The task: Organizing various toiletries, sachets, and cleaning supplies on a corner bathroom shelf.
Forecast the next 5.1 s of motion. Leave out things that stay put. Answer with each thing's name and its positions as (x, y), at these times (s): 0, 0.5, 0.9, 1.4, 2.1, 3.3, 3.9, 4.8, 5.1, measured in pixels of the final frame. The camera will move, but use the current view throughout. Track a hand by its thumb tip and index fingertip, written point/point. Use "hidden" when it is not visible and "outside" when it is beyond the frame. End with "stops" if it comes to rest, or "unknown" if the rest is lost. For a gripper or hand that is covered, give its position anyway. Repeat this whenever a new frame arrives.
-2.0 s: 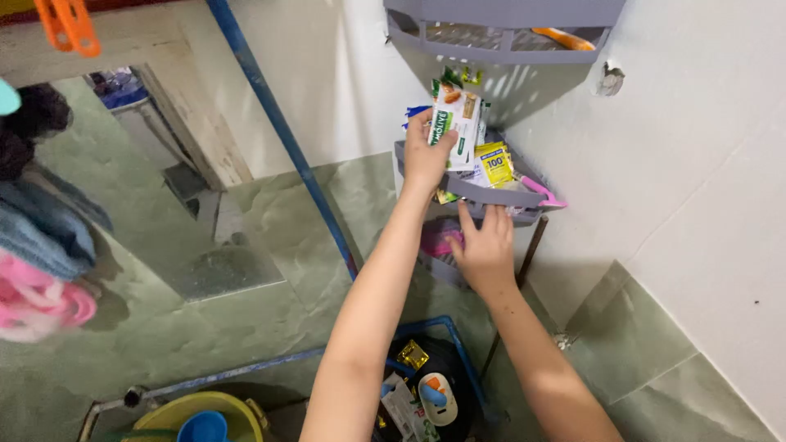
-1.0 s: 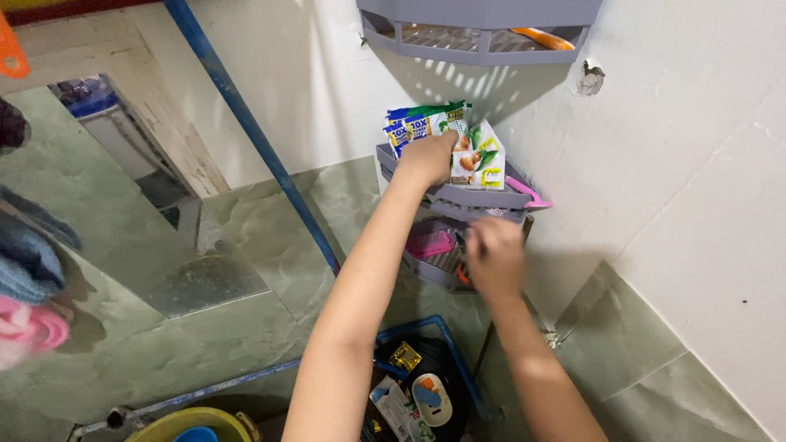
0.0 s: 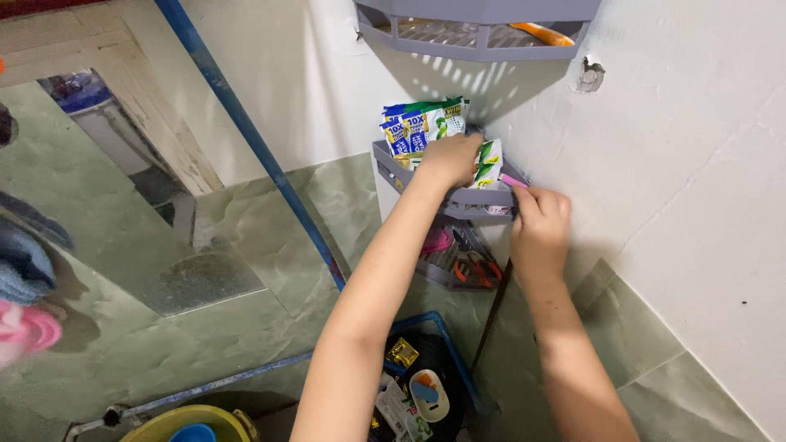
white Palmolive sachets: (484, 167) (485, 170) (482, 173) (461, 171) (439, 167) (448, 180) (448, 180) hidden hidden
left hand: (468, 175)/(475, 146) (472, 152)/(485, 142) (474, 177)/(487, 157) (427, 158)/(429, 155) (435, 212)/(436, 194) (419, 219)/(409, 187) (405, 294)/(402, 283) (384, 413)/(385, 406) (385, 428)/(383, 416)
right hand: (525, 209)/(518, 185) (529, 203)/(518, 190) (529, 202)/(518, 192) (493, 200)/(492, 176) (461, 167)/(474, 184) (460, 188)/(465, 187) (442, 313)/(441, 293) (408, 416)/(406, 411) (419, 434)/(418, 419)

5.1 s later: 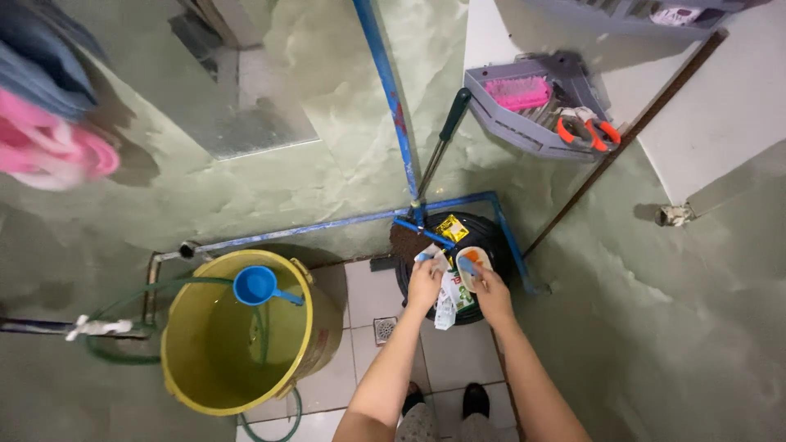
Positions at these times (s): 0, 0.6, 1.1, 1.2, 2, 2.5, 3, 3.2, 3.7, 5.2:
white oval soap dish: (474, 266) (466, 268) (470, 271) (469, 271) (470, 274) (470, 277) (470, 277) (470, 277) (470, 277) (443, 268)
white cardboard box: (436, 266) (432, 272) (437, 276) (438, 274) (470, 268) (499, 299) (497, 295) (491, 296) (490, 299) (480, 308)
blue soap bar: hidden hidden (423, 261) (426, 263) (441, 280) (468, 313) (459, 303) (454, 296) (424, 282) (435, 280)
blue soap bar: (468, 265) (462, 267) (466, 270) (466, 269) (465, 273) (465, 276) (465, 276) (465, 276) (465, 276) (439, 260)
left hand: (439, 269)/(438, 260) (423, 267)/(413, 251) (424, 267)/(423, 255) (425, 269)/(425, 257) (451, 287)/(439, 270) (475, 326)/(468, 297) (465, 311)/(455, 298) (450, 299)/(445, 294) (419, 287)/(412, 284) (432, 285)/(429, 281)
right hand: (475, 277)/(475, 265) (466, 286)/(465, 277) (473, 292)/(472, 284) (472, 293)/(471, 284) (488, 283)/(486, 278) (506, 308)/(505, 299) (504, 305)/(499, 299) (504, 299)/(494, 295) (504, 304)/(496, 299) (496, 312)/(489, 311)

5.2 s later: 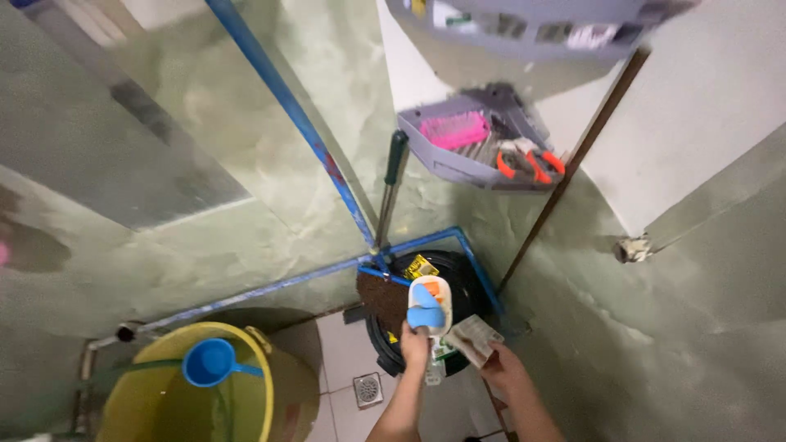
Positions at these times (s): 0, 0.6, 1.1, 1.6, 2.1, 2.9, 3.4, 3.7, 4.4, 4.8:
white oval soap dish: (430, 306) (432, 300) (474, 255) (457, 252) (477, 234) (511, 227) (503, 224) (498, 221) (476, 190) (483, 175)
white cardboard box: (474, 340) (465, 340) (468, 315) (465, 313) (469, 297) (495, 281) (496, 286) (492, 285) (476, 264) (478, 255)
blue soap bar: (425, 317) (408, 294) (441, 230) (448, 216) (454, 201) (480, 221) (476, 212) (472, 208) (449, 183) (451, 169)
blue soap bar: (425, 297) (439, 285) (472, 249) (474, 244) (470, 201) (498, 222) (497, 218) (493, 216) (472, 188) (475, 173)
orange-handled scissors: (527, 160) (527, 160) (527, 160) (527, 160) (527, 160) (530, 155) (423, 123) (365, 190) (397, 241) hidden
left hand: (422, 322)/(418, 319) (388, 287)/(397, 283) (447, 252)/(434, 224) (468, 267)/(465, 210) (472, 219)/(447, 179) (512, 154)/(540, 134) (403, 102)/(405, 87) (340, 147)/(341, 139) (411, 176)/(417, 191) (427, 161)/(420, 164)
right hand: (491, 343)/(483, 343) (497, 272)/(456, 290) (506, 264)/(478, 261) (498, 264)/(471, 263) (503, 250)/(473, 252) (540, 245)/(509, 248) (541, 245)/(515, 248) (539, 242)/(507, 243) (524, 216)/(493, 210) (524, 204)/(485, 209)

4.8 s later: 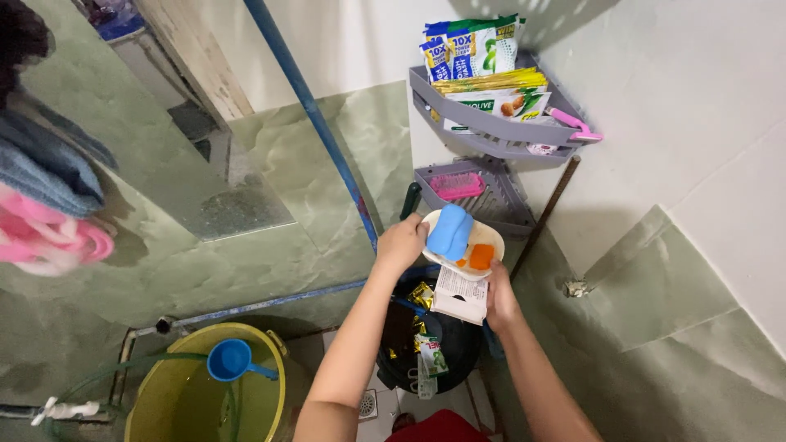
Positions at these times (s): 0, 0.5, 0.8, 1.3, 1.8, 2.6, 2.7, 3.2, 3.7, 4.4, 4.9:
white oval soap dish: (463, 243) (478, 238) (484, 255) (500, 262) (501, 263) (500, 260) (500, 260) (500, 251) (484, 248) (472, 241) (480, 229)
white cardboard box: (461, 296) (473, 290) (483, 307) (496, 314) (498, 316) (494, 314) (494, 315) (494, 305) (491, 304) (487, 295) (480, 286)
blue soap bar: (443, 230) (461, 223) (468, 239) (486, 245) (486, 246) (485, 241) (485, 242) (485, 234) (464, 233) (453, 228) (462, 215)
blue soap bar: (459, 237) (477, 232) (485, 249) (502, 255) (502, 257) (502, 254) (502, 254) (502, 245) (484, 241) (473, 234) (482, 222)
orange-handled scissors: hidden hidden hidden (375, 217) (379, 219) (379, 233) (377, 237) (381, 269) (381, 281) (387, 291) (373, 217)
pink scrub brush: (457, 185) (457, 185) (457, 185) (463, 185) (464, 189) (453, 170) (443, 168) (401, 220) (421, 282) (441, 279) (431, 287)
left hand: (425, 224)/(420, 225) (443, 217)/(436, 220) (411, 206)/(420, 199) (456, 172)/(442, 172) (446, 184)/(441, 182) (436, 170)/(435, 165) (420, 170)/(422, 160) (379, 211)/(387, 210) (424, 246)/(439, 233) (432, 248)/(435, 257) (442, 255)/(432, 251)
right hand: (497, 260)/(469, 260) (511, 253)/(489, 248) (516, 272)/(490, 272) (534, 280)/(509, 279) (533, 283)/(511, 279) (533, 279)/(508, 278) (532, 281)/(507, 281) (535, 273)/(502, 270) (524, 261)/(495, 262) (508, 252)/(485, 254) (513, 241)/(482, 243)

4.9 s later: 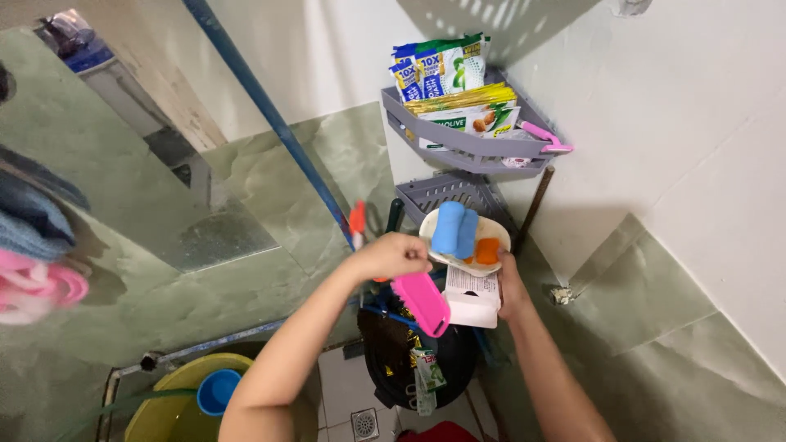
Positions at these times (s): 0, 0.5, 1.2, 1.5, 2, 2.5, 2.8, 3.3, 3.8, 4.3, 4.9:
white oval soap dish: (465, 241) (466, 238) (467, 223) (457, 206) (453, 206) (452, 204) (452, 204) (452, 204) (452, 204) (443, 197) (437, 201)
white cardboard box: (472, 297) (478, 289) (476, 274) (473, 283) (468, 290) (459, 315) (446, 321) (454, 314) (465, 311) (488, 300) (487, 301)
blue soap bar: (447, 228) (447, 226) (452, 205) (441, 191) (466, 197) (468, 197) (468, 197) (468, 197) (468, 197) hidden hidden
blue soap bar: (467, 233) (467, 231) (468, 214) (457, 198) (471, 206) (476, 206) (476, 206) (476, 206) (476, 206) hidden hidden
orange-handled scissors: (359, 236) (332, 247) (345, 208) (351, 199) (349, 199) (347, 271) (375, 290) (432, 376) hidden hidden hidden
pink scrub brush: (421, 302) hidden hidden hidden (421, 249) (438, 290) (452, 295) (481, 280) (492, 278) (516, 270) (516, 274)
left hand: (429, 270)/(419, 266) (432, 263)/(438, 253) (438, 231)/(439, 229) (437, 217)/(437, 217) (438, 213)/(437, 210) (445, 261)/(440, 241) (446, 247)/(440, 243) (443, 268)/(455, 274) (445, 239)/(443, 228) (490, 214)/(488, 175) (475, 193)/(472, 178)
right hand: (499, 250)/(470, 254) (504, 241)/(477, 246) (504, 234)/(469, 246) (482, 254)/(469, 270) (470, 272)/(461, 277) (440, 317)/(451, 284) (447, 315)/(444, 296) (485, 295)/(464, 293) (495, 293)/(475, 284) (520, 280)/(499, 277) (515, 282)/(497, 279)

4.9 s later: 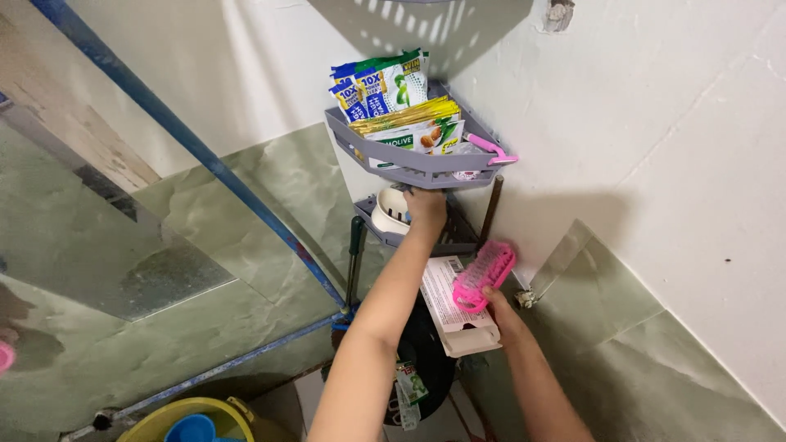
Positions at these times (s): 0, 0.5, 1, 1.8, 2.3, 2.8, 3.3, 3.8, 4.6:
white oval soap dish: (399, 211) (407, 214) (422, 220) (417, 212) stops
white cardboard box: (459, 307) (458, 305) (457, 305) (457, 305) (456, 306) (456, 311) (445, 335) (445, 318) (464, 301)
pink scrub brush: (484, 276) (486, 274) (487, 274) (483, 274) (483, 275) (479, 276) (447, 301) (366, 185) (386, 195)
left hand: (437, 199)/(432, 183) (399, 184)/(380, 183) (419, 172)/(401, 168) (439, 202)/(436, 184) (406, 196)/(409, 188) (443, 209)/(444, 201) (440, 290)/(460, 279) (390, 190)/(349, 168) (395, 213)/(369, 185)
right hand: (484, 285)/(466, 283) (489, 285)/(474, 283) (490, 285)/(472, 285) (486, 285)/(471, 282) (486, 284)/(470, 281) (485, 284)/(467, 285) (457, 291)/(440, 303) (474, 283)/(454, 308) (501, 277)/(479, 293)

